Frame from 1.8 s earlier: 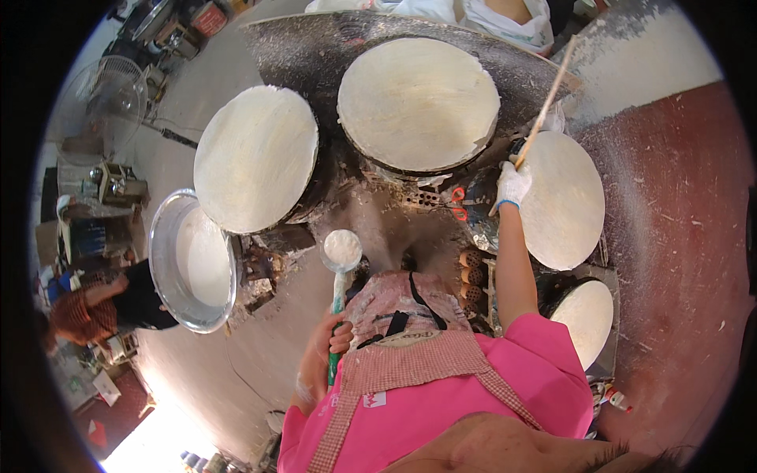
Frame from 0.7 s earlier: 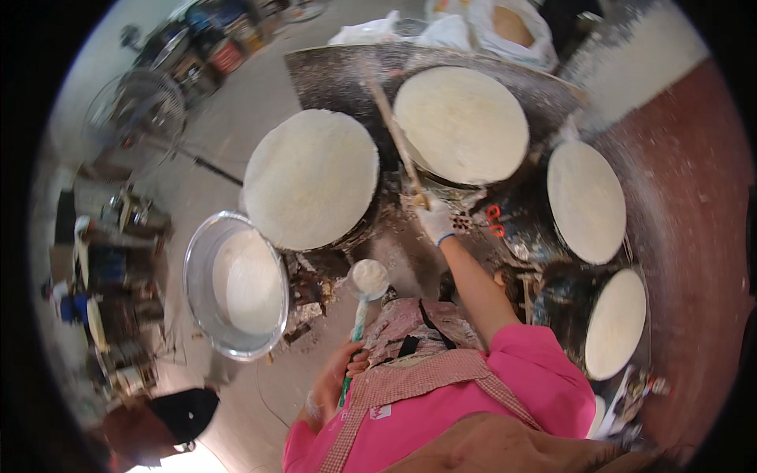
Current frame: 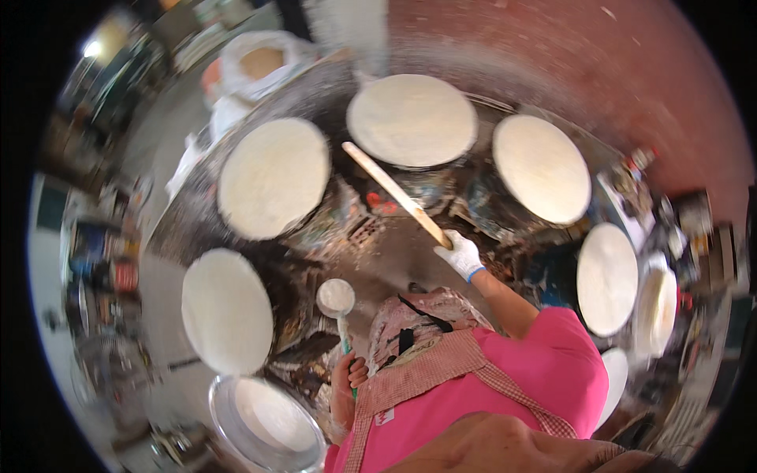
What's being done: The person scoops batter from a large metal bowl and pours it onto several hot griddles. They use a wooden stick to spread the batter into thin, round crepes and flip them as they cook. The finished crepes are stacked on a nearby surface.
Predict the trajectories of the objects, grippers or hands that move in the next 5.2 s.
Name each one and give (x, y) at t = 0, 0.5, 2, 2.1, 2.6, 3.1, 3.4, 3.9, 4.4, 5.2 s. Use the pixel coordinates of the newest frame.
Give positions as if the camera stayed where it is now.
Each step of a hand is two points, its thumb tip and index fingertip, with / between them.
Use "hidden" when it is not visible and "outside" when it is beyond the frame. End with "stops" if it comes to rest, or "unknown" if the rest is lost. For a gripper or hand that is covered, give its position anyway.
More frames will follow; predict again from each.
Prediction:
long flat wooden stick: (402, 199) (443, 214) (339, 244) (312, 257) (271, 261) (181, 135) (326, 9) (622, 107) (681, 350) (669, 344)
metal ladle with green handle: (343, 329) (367, 313) (371, 342) (368, 343) (339, 330) (325, 318) (326, 311) (389, 290) (502, 272) (516, 296)
thin round crepe: (274, 177) (274, 177) (274, 177) (274, 177) (271, 181) (258, 142) (305, 77) (541, 96) (684, 295) (664, 301)
left hand: (350, 351)/(348, 369) (368, 330)/(362, 347) (382, 351)/(387, 369) (380, 350)/(385, 367) (354, 347)/(352, 339) (336, 337)/(335, 330) (337, 331)/(335, 332) (383, 308)/(380, 320) (489, 280)/(496, 280) (509, 314)/(517, 305)
right hand: (437, 250)/(444, 235) (472, 271)/(474, 265) (381, 230)/(382, 224) (353, 231)/(350, 225) (293, 230)/(285, 224) (247, 123)/(252, 117) (326, 28)/(330, 29) (600, 111)/(596, 113) (676, 332)/(673, 335) (651, 341)/(644, 347)

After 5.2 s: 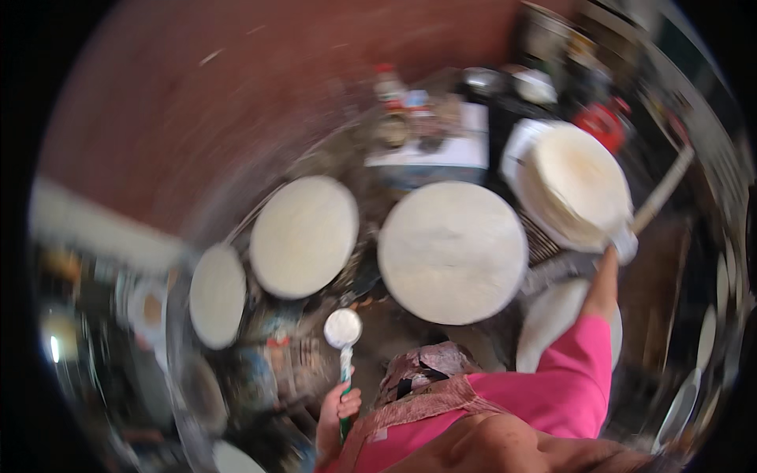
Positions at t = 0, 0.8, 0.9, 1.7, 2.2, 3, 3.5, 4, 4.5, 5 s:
long flat wooden stick: (654, 203) (189, 316) (185, 320) (192, 376) (237, 376) (256, 438) (233, 380) (232, 353) (237, 370) (248, 459)
metal ladle with green handle: (345, 362) (282, 438) (281, 442) (282, 442) (290, 447) (251, 419) (240, 357) (244, 334) (243, 348) (246, 441)
brown greasy rag: (445, 114) (445, 114) (445, 114) (445, 114) (445, 114) (445, 114) (445, 114) (470, 102) (362, 118) (253, 327)
left hand: (346, 381)/(354, 368) (296, 443)/(300, 454) (292, 445)/(297, 457) (286, 442)/(288, 438) (294, 448)/(295, 444) (270, 426)/(273, 419) (254, 363)/(258, 356) (249, 345)/(254, 338) (247, 370)/(250, 360) (259, 452)/(262, 454)
right hand: (629, 223)/(627, 234) (198, 308)/(205, 302) (190, 309)/(195, 303) (184, 361)/(186, 357) (223, 339)/(228, 335) (235, 408)/(229, 397) (485, 122)/(493, 127) (500, 117)/(508, 119) (411, 138)/(406, 131) (275, 314)/(271, 309)

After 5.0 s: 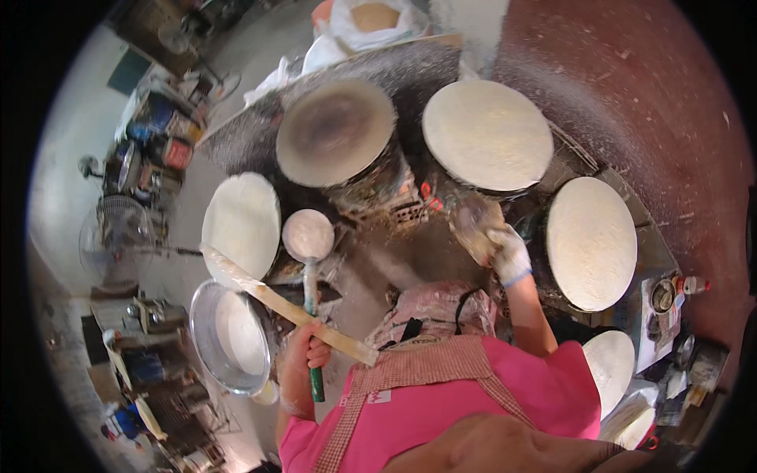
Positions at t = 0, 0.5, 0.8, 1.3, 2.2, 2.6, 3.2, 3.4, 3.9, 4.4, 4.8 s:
long flat wooden stick: (287, 310) (227, 325) (229, 323) (228, 306) (258, 330) (258, 339) (246, 333) (242, 326) (231, 300) (240, 309) (253, 325)
metal ladle with green handle: (311, 290) (235, 305) (233, 302) (233, 288) (260, 310) (262, 317) (253, 315) (248, 309) (239, 283) (246, 289) (257, 305)
brown greasy rag: (475, 225) (397, 137) (395, 91) (321, 88) (287, 183) (382, 169) (412, 133) (417, 111) (411, 129) (332, 84) (278, 156)
left hand: (312, 318)/(317, 326) (238, 325)/(242, 312) (236, 319)/(243, 309) (234, 299)/(242, 296) (263, 321)/(272, 317) (266, 334)/(275, 325) (258, 334)/(261, 321) (254, 328)/(258, 323) (241, 301)/(246, 290) (250, 303)/(256, 296) (261, 317)/(267, 312)
right hand: (493, 236)/(489, 222) (401, 131)/(398, 132) (391, 87)/(402, 96) (317, 89)/(331, 88) (306, 185)/(308, 183) (399, 174)/(397, 172) (405, 134)/(408, 137) (415, 123)/(418, 120) (410, 138)/(415, 126) (327, 86)/(339, 83) (292, 165)/(297, 162)

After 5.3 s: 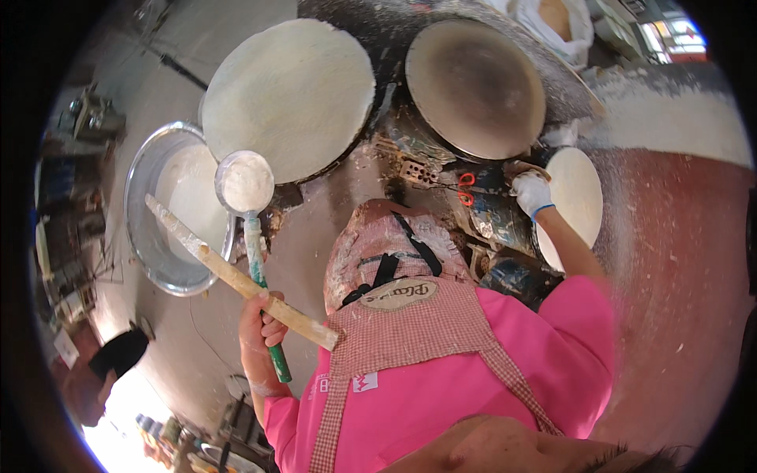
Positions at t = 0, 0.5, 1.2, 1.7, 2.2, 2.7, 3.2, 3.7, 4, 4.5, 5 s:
long flat wooden stick: (237, 279) (218, 267) (394, 255) (496, 303) (489, 322) (313, 345) (218, 197) (216, 232) (147, 206) (142, 215) (203, 232)
metal ladle with green handle: (253, 251) (244, 251) (423, 247) (511, 290) (506, 306) (367, 341) (188, 268) (191, 248) (92, 272) (91, 278) (128, 269)
brown greasy rag: (520, 171) (432, 144) (541, 357) (524, 418) hidden hidden hidden hidden hidden hidden hidden
left hand: (262, 288)/(261, 310) (239, 286)/(251, 264) (408, 260)/(400, 271) (495, 302)/(491, 307) (491, 324)/(493, 313) (378, 355)/(370, 347) (201, 284)/(197, 272) (194, 246)/(195, 249) (94, 272)/(94, 268) (95, 288)/(94, 276) (129, 278)/(129, 268)
right hand: (519, 188)/(519, 186) (422, 140)/(422, 141) (531, 364)/(538, 361) (523, 413)/(523, 415) (529, 395)/(527, 394) (388, 382)/(378, 358) (262, 214)/(276, 204) (248, 241)/(262, 234) (196, 228)/(199, 213) (197, 221)/(202, 215) (254, 256)/(264, 245)

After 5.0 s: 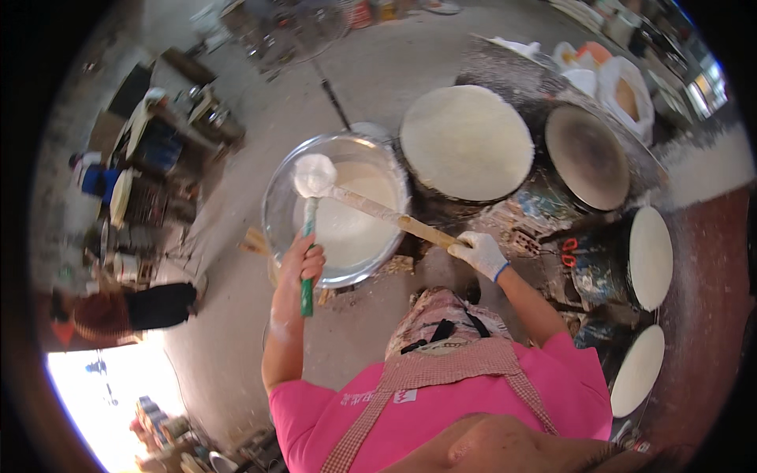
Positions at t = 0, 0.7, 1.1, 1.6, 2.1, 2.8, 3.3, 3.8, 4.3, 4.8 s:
long flat wooden stick: (405, 221) (603, 234) (617, 191) (615, 178) (591, 158) (591, 164) (614, 161) (589, 156) (581, 168) (588, 178)
metal ladle with green handle: (309, 222) (586, 181) (588, 144) (585, 93) (523, 178) (520, 183) (520, 205) (509, 221) (499, 239) (497, 248)
left hand: (308, 231)/(309, 224) (580, 182)/(588, 187) (584, 155)/(584, 136) (582, 116)/(582, 93) (516, 202)/(516, 179) (523, 213)/(515, 195) (529, 240)/(518, 224) (518, 252)/(506, 237) (510, 268)/(499, 253) (507, 278)/(497, 261)
right hand: (456, 249)/(461, 245) (611, 303)/(609, 306) (617, 239)/(621, 230) (607, 213)/(608, 211) (595, 201)/(596, 199) (607, 206)/(604, 202) (623, 197)/(618, 194) (615, 188)/(609, 185) (614, 193)/(611, 192) (624, 195)/(620, 195)

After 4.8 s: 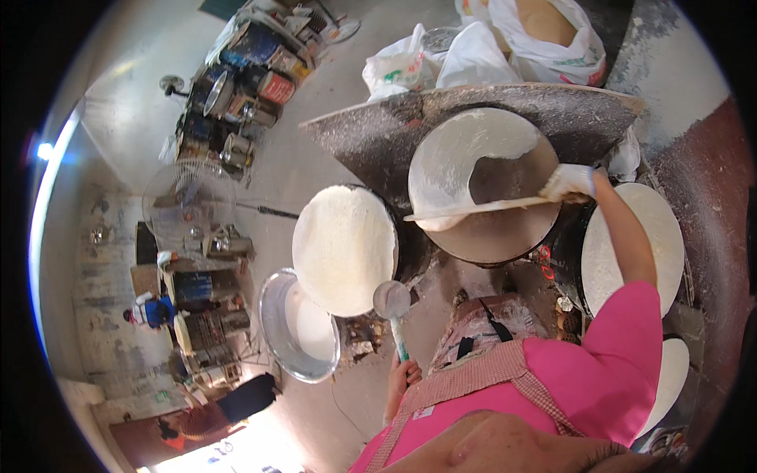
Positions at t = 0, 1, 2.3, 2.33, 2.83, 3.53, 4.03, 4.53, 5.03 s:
long flat wooden stick: (491, 207) (462, 238) (544, 245) (549, 232) (547, 160) (513, 202) (528, 220) (523, 189) (556, 219)
metal ladle with green handle: (399, 336) (361, 339) (386, 342) (388, 339) (404, 327) (382, 331) (381, 334) (390, 310) (425, 232)
left hand: (412, 361)/(405, 345) (364, 370)/(362, 346) (388, 375)/(391, 351) (388, 374)/(392, 349) (405, 365)/(407, 341) (383, 362)/(386, 344) (384, 364)/(387, 343) (394, 338)/(395, 317) (440, 248)/(430, 240)
right hand: (557, 198)/(553, 199) (496, 304)/(501, 296) (548, 294)/(550, 289) (559, 286)/(559, 282) (555, 200)/(558, 196) (525, 246)/(528, 238) (535, 268)/(537, 261) (547, 235)/(551, 229) (566, 278)/(572, 274)

